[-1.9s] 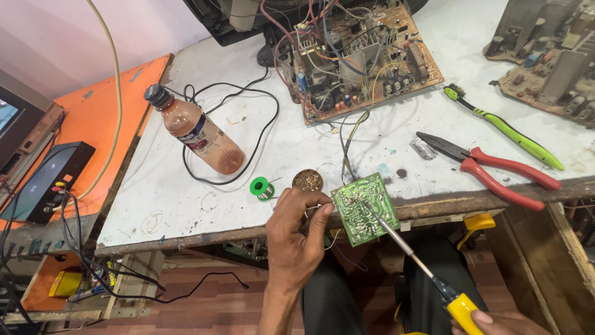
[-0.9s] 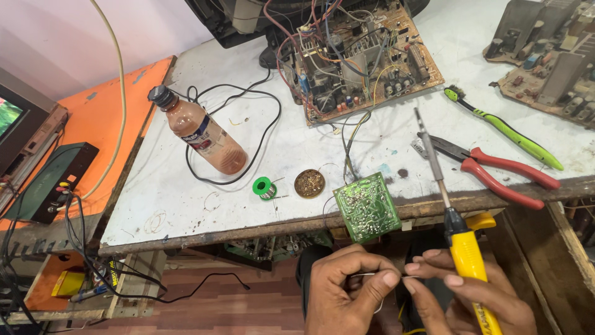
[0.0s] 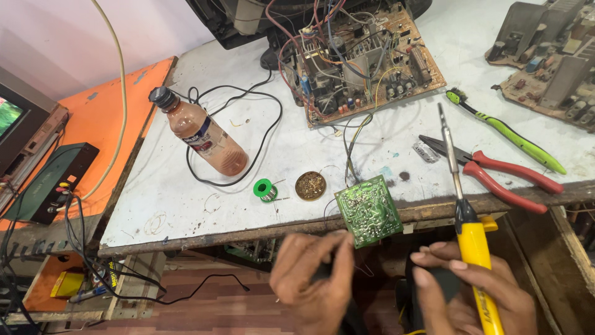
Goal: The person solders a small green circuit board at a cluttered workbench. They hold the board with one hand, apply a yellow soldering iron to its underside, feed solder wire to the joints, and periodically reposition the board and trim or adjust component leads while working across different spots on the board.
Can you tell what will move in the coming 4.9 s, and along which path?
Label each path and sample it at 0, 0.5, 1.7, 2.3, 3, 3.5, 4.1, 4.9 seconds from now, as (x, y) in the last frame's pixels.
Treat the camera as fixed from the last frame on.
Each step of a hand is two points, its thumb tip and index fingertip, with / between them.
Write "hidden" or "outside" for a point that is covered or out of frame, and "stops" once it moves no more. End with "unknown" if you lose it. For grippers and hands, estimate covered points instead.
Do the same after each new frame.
yellow soldering iron: (471, 234) (456, 262) (495, 238) (491, 249) (494, 252) (501, 276) (476, 278) (468, 280)
thin white wire: (314, 251) (286, 236) (255, 268) (246, 258) (248, 265) (329, 252) (340, 248) (342, 259)
left hand: (346, 236)/(340, 229) (301, 215)/(296, 208) (315, 177)/(310, 177) (309, 179)/(303, 178) (310, 177)/(307, 176) (337, 212)/(335, 208) (341, 206)/(340, 203) (340, 207)/(340, 203)
right hand: (427, 272)/(453, 264) (500, 300)/(482, 257) (559, 256)/(530, 234) (557, 273)/(529, 246) (559, 279)/(534, 252) (579, 294)/(529, 267) (538, 296)/(509, 277) (521, 290)/(494, 275)

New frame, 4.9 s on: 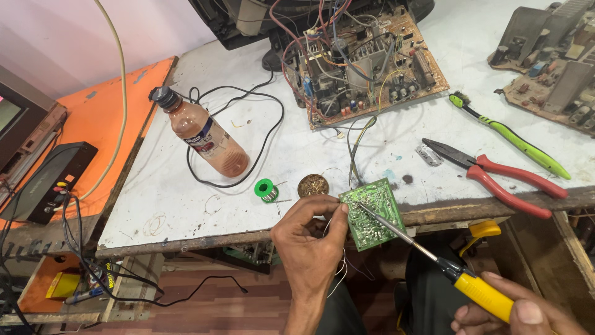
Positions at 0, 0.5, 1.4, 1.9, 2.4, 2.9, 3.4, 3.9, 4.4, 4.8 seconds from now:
yellow soldering iron: (468, 284) (468, 286) (463, 284) (472, 283) (472, 284) (472, 284) (469, 279) (419, 242) (419, 232) (426, 229)
thin white wire: (343, 262) (346, 260) (346, 262) (347, 263) (347, 263) (347, 263) (328, 231) (359, 261) (363, 249) (368, 242)
left hand: (342, 209)/(342, 206) (344, 209)/(342, 208) (345, 208)/(344, 208) (345, 208)/(344, 208) (345, 208)/(343, 207) (344, 208)/(343, 208) (340, 217)/(335, 205) (337, 246)/(342, 223) (348, 250)/(334, 210) (337, 213)/(328, 187)
right hand: (521, 294)/(493, 279) (523, 298)/(492, 282) (518, 293)/(489, 278) (530, 294)/(493, 276) (534, 296)/(500, 280) (534, 302)/(503, 283) (509, 311)/(490, 280) (371, 280)/(399, 263) (365, 255)/(398, 253) (375, 248)/(407, 250)

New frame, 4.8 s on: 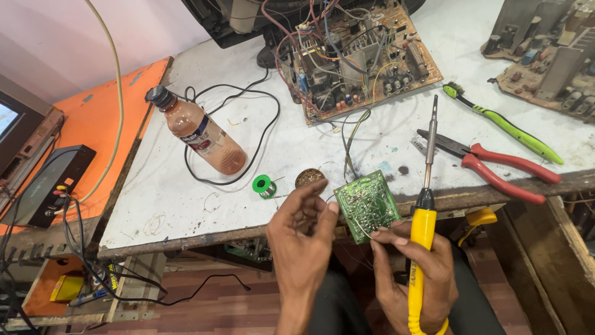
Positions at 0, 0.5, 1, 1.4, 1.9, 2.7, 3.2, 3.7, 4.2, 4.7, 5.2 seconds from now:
yellow soldering iron: (424, 220) (414, 227) (416, 231) (419, 231) (436, 234) (434, 232) (452, 219) (449, 212) (438, 217) (440, 213) (435, 213)
left hand: (336, 207)/(326, 181) (342, 197)/(341, 183) (343, 201)/(343, 184) (344, 201)/(342, 185) (345, 201)/(341, 186) (344, 210)/(347, 184) (350, 207)/(344, 189) (352, 209)/(348, 193) (342, 205)/(343, 199) (337, 208)/(341, 194) (346, 204)/(348, 193)
right hand: (374, 240)/(405, 240) (369, 242)/(391, 241) (371, 246)/(393, 246) (373, 243)/(398, 245) (383, 242)/(416, 250) (381, 242)/(411, 247) (385, 248)/(440, 242) (379, 248)/(438, 238) (376, 248)/(426, 237) (381, 243)/(429, 233) (381, 241)/(422, 230)

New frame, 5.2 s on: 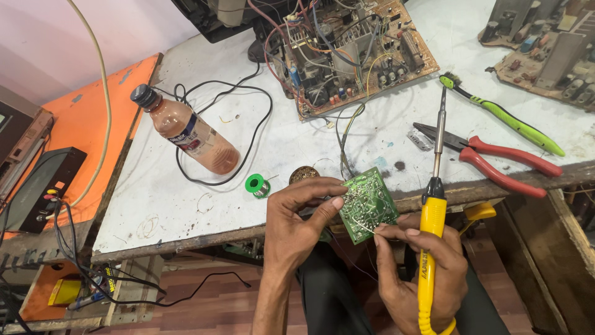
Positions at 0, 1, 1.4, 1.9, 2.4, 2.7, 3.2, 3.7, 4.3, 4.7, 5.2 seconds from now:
yellow soldering iron: (433, 208) (427, 201) (405, 187) (408, 186) (405, 187) (400, 191) (398, 194) (399, 194) (437, 207) (484, 274) (471, 267)
thin white wire: (370, 230) (384, 245) (372, 240) (375, 235) (375, 234) (374, 234) (372, 232) (371, 231) (389, 242) stops
left hand: (343, 201)/(344, 190) (340, 207)/(343, 187) (342, 207)/(345, 186) (344, 205)/(344, 187) (340, 203)/(343, 187) (339, 202)/(343, 186) (338, 201)/(341, 186) (344, 213)/(342, 187) (348, 212)/(335, 179) stops
right hand: (379, 237)/(420, 226) (361, 235)/(409, 224) (350, 218)/(383, 211) (354, 215)/(389, 208) (353, 216)/(387, 209) (351, 218)/(381, 213) (350, 219)/(378, 216) (352, 219)/(380, 218) (422, 250)/(438, 231) (546, 296)/(509, 270) (533, 286)/(501, 263)

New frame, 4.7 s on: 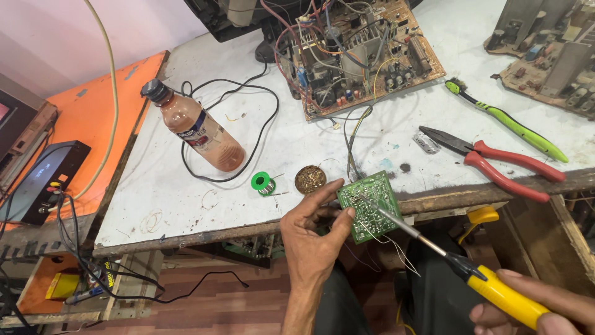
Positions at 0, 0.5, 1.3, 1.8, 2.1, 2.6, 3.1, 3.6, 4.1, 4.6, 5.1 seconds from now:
yellow soldering iron: (482, 279) (470, 272) (438, 210) (350, 186) (337, 188) (333, 185) (525, 229) (503, 243) (498, 239) (508, 241) (497, 241)
small green circuit board: (370, 207) (371, 205) (379, 204) (381, 209) (381, 223) (379, 222) (385, 202) (383, 203) stops
left hand: (351, 213)/(340, 183) (353, 212)/(341, 182) (359, 210)/(352, 193) (371, 205)/(359, 194) (372, 206)/(362, 190) (373, 203)/(362, 188) (366, 208)/(358, 194) stops
right hand: (544, 303)/(508, 276) (532, 293)/(500, 269) (501, 225)/(469, 205) (369, 172)/(359, 171) (348, 173)/(343, 173) (346, 170)/(342, 169) (558, 225)/(521, 212) (569, 248)/(532, 233) (559, 247)/(525, 229) (574, 253)/(532, 234) (557, 250)/(526, 232)

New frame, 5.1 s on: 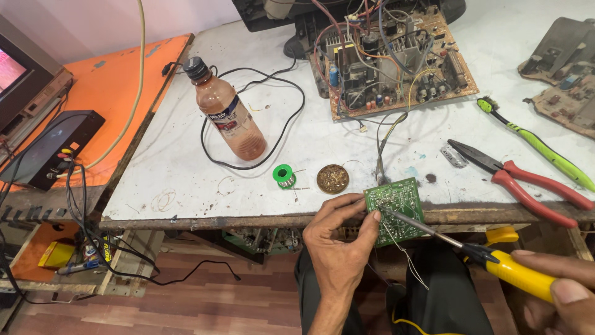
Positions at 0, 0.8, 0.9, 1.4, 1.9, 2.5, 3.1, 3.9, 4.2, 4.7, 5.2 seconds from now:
yellow soldering iron: (499, 264) (505, 270) (514, 270) (441, 217) (438, 210) (444, 201) (446, 187) (447, 182) (436, 186) (451, 180) (444, 191)
thin white wire: (404, 252) (404, 252) (404, 252) (404, 252) (404, 255) (402, 247) (410, 231) (409, 232) (404, 238) (411, 232) (411, 244)
left hand: (376, 215)/(368, 199) (376, 215)/(368, 198) (376, 216)/(368, 199) (362, 218)/(360, 201) (361, 221)/(358, 201) (363, 218)/(360, 200) (365, 220)/(362, 202) stops
right hand: (560, 280)/(529, 259) (571, 293)/(536, 273) (579, 295)/(544, 274) (387, 247)/(423, 239) (382, 234)/(420, 232) (380, 222)/(421, 218) (381, 213)/(424, 208) (379, 209)/(420, 211) (375, 213)/(418, 212) (383, 210)/(425, 211) (383, 215)/(426, 212)

